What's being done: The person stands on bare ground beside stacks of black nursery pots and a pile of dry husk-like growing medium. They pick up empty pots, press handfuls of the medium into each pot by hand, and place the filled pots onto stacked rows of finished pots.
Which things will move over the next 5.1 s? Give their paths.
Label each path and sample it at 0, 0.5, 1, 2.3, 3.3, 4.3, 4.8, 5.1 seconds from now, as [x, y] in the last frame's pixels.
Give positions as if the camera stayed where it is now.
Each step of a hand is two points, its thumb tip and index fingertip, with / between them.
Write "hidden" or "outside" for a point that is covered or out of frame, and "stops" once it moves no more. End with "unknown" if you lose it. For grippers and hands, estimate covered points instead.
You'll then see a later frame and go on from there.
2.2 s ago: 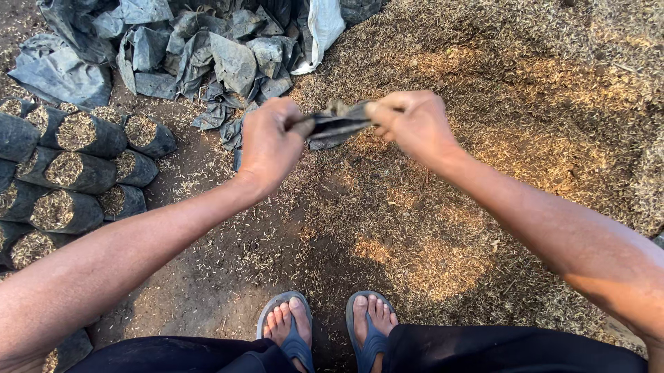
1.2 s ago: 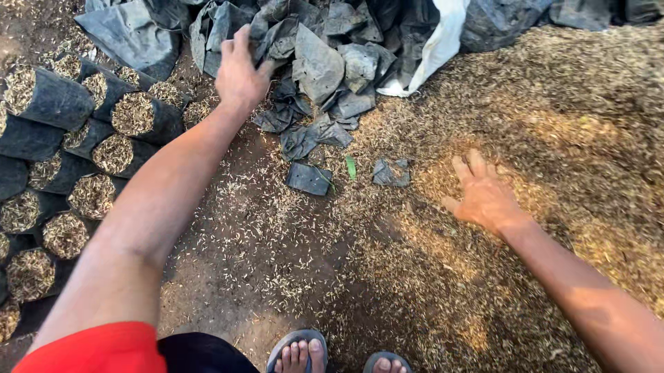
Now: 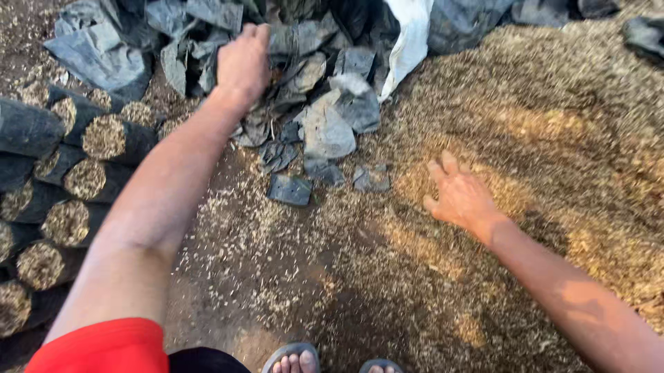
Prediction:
black polybag nursery pot: [282, 39] [274, 21] [238, 47] [366, 123] [435, 156] [380, 152] [384, 195] [338, 203]
left hand: [266, 64]/[265, 36] [272, 18]/[265, 28] [223, 29]/[226, 32] [351, 136]/[334, 118] [362, 138]/[342, 106] [369, 139]/[363, 137] [376, 168]/[375, 160] [311, 188]/[321, 177]
right hand: [428, 198]/[433, 159] [428, 200]/[432, 161] [356, 128]/[361, 109] [406, 129]/[411, 154] [460, 148]/[475, 178] [390, 210]/[391, 176] [388, 230]/[381, 214] [522, 210]/[534, 180]

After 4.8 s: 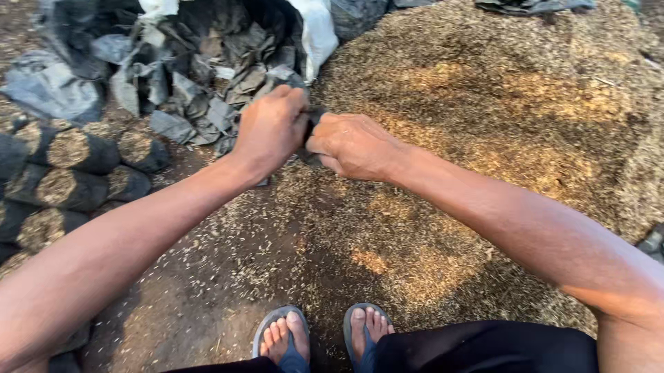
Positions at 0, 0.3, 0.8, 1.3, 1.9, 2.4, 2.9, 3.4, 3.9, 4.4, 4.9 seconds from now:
black polybag nursery pot: [311, 133] [281, 152] [319, 210] [334, 207] [324, 194] [324, 207] [338, 207] [335, 207] [330, 205] [322, 201] [329, 209]
left hand: [300, 113]/[298, 106] [256, 144]/[261, 131] [301, 212]/[311, 197] [323, 212]/[330, 194] [310, 214]/[315, 181] [309, 226]/[316, 192] [323, 223]/[333, 190] [322, 218]/[330, 191] [317, 222]/[323, 205] [313, 209]/[310, 178] [320, 215]/[322, 195]
right hand: [321, 158]/[313, 149] [424, 130]/[429, 109] [393, 198]/[410, 180] [365, 170]/[354, 189] [348, 261]/[347, 250] [464, 141]/[463, 138] [416, 183]/[432, 166] [402, 175]/[397, 181] [348, 189]/[335, 177] [363, 217]/[339, 207] [413, 244]/[423, 227]

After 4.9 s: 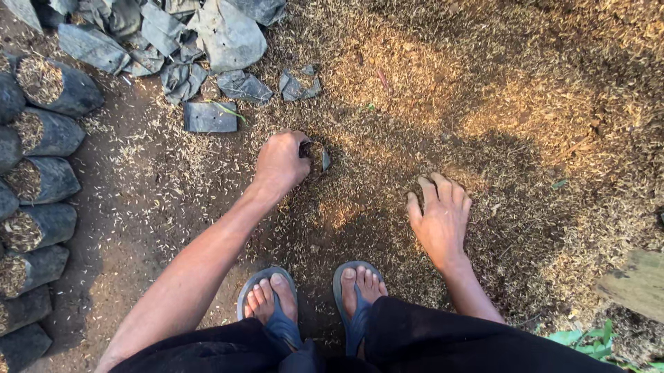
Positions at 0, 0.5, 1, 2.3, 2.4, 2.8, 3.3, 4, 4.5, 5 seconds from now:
left hand: [304, 163]/[306, 139] [298, 157]/[284, 131] [309, 158]/[316, 145] [309, 149]/[309, 145] [299, 153]/[304, 144] [306, 164]/[302, 163] [305, 158]/[296, 155] [319, 168]/[304, 150] [313, 166]/[300, 142] [318, 161]/[304, 149]
right hand: [411, 197]/[423, 178] [393, 212]/[403, 192] [417, 187]/[423, 174] [359, 112]/[335, 124] [341, 134]/[328, 129] [324, 174]/[324, 174] [325, 167]/[324, 169] [416, 161]/[426, 131] [364, 159]/[361, 148] [333, 165]/[334, 154]

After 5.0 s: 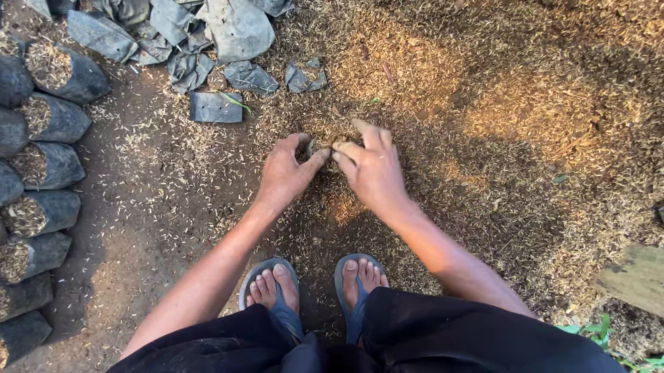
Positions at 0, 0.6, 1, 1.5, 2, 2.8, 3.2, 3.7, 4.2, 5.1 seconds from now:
black polybag nursery pot: [323, 154] [325, 148] [326, 156] [330, 164] [321, 165] [330, 156] [330, 155] [330, 155] [320, 159] [69, 153]
left hand: [323, 153]/[308, 142] [317, 148]/[306, 147] [322, 161]/[299, 149] [317, 162]/[308, 150] [319, 164]/[302, 147] [324, 159]/[307, 135] [331, 156]/[312, 135] [327, 155]/[315, 134] [309, 142]/[307, 136] [126, 151]/[125, 144]
right hand: [338, 157]/[339, 146] [330, 161]/[329, 153] [407, 164]/[413, 146] [350, 154]/[348, 131] [336, 160]/[333, 160] [373, 157]/[367, 147] [391, 165]/[397, 147] [378, 158]/[373, 147] [331, 185]/[342, 148] unknown

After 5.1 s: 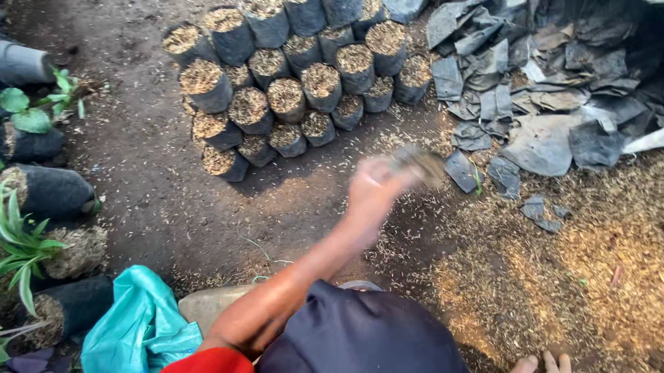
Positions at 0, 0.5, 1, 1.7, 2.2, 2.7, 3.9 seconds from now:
black polybag nursery pot: [417, 168] [246, 61] [237, 66] [246, 83] stops
black polybag nursery pot: hidden hidden hidden hidden hidden [521, 103] outside
left hand: [416, 179]/[406, 167] [241, 54]/[241, 74] [230, 58]/[220, 82] [464, 56]/[460, 59] [487, 119]/[519, 113] [528, 87]/[531, 84] outside

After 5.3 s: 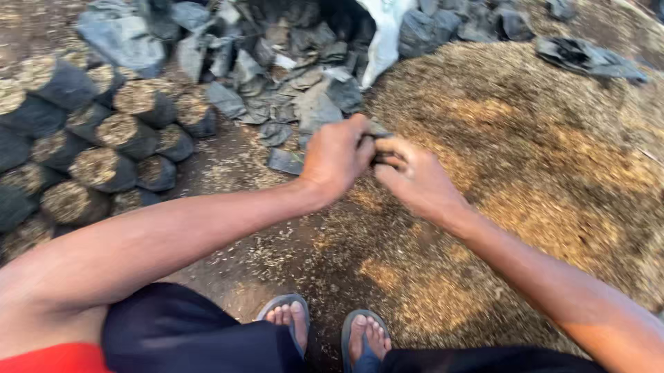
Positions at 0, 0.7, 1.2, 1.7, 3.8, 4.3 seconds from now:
black polybag nursery pot: [378, 143] [385, 151] [328, 143] [348, 211] [363, 213] [373, 225]
left hand: [369, 139]/[369, 134] [372, 160]/[368, 145] [308, 138]/[311, 128] [336, 207]/[347, 194] [345, 221]/[361, 198] [355, 234]/[371, 214]
right hand: [378, 172]/[370, 152] [379, 178]/[385, 161] [480, 181]/[485, 165] [403, 185]/[422, 175] [379, 222]/[372, 208] [417, 202]/[403, 208]

